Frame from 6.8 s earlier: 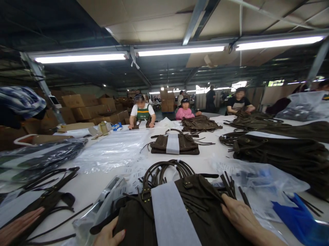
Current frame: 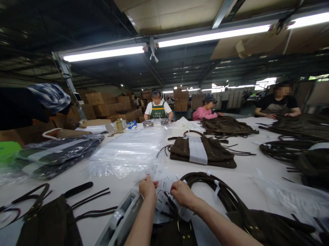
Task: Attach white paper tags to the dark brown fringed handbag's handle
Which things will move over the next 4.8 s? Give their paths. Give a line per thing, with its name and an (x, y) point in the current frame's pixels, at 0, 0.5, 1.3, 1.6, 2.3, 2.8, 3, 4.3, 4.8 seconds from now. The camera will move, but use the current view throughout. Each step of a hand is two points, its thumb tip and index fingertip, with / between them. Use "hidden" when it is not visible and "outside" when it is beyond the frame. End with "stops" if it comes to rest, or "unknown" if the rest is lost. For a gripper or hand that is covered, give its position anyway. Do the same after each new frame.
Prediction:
long white barcode tag: (186, 212) (224, 203) outside outside outside outside outside outside outside
right hand: (175, 192)/(171, 195) (203, 182)/(200, 185) outside outside outside outside outside outside outside

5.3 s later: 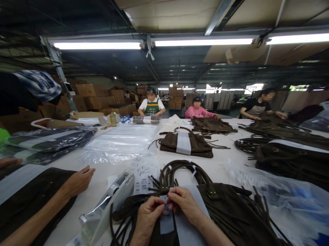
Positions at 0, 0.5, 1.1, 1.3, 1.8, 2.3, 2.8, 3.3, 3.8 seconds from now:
left hand: (165, 205)/(164, 205) (166, 204)/(169, 209) (166, 205)/(168, 213) (166, 205)/(168, 212) (163, 206)/(165, 213) (163, 207)/(166, 214) (164, 210)/(166, 217) (164, 209)/(165, 217) (161, 203)/(162, 203)
right hand: (169, 194)/(168, 199) (169, 194)/(169, 199) (166, 199)/(167, 204) (166, 200)/(166, 205) (166, 201)/(165, 204) (166, 202)/(167, 204) (166, 205)/(166, 207) (167, 207)/(166, 210) (168, 208)/(170, 193)

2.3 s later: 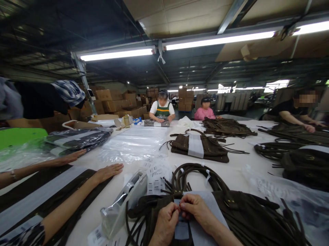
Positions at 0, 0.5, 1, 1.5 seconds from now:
long white barcode tag: (181, 223) (182, 225) (182, 226) (180, 215)
left hand: (178, 210)/(180, 217) (178, 213)/(180, 221) (178, 212)/(180, 220) (175, 205)/(176, 206)
right hand: (181, 205)/(181, 207) (181, 208)/(181, 210) (181, 210)/(180, 213) (182, 211)/(184, 197)

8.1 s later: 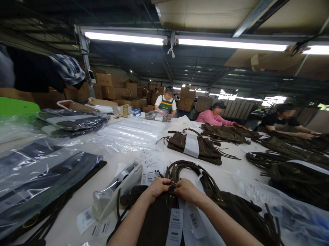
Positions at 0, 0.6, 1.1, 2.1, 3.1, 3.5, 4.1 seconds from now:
white tag in clear sleeve: (194, 221) (187, 212) (193, 215) (189, 219) (175, 206) stops
left hand: (174, 190)/(177, 185) (172, 191)/(172, 191) (163, 186)/(164, 186) (161, 188)/(164, 185) (160, 183)/(158, 182) (161, 195)/(161, 191) (167, 208)/(164, 207)
right hand: (178, 192)/(176, 197) (175, 193)/(174, 197) (179, 204)/(175, 197) stops

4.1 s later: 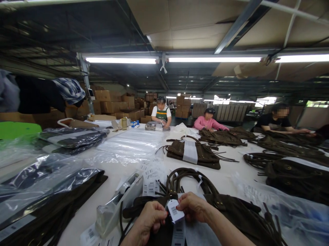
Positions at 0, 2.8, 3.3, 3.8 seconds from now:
white tag in clear sleeve: (175, 210) hidden (165, 214) hidden

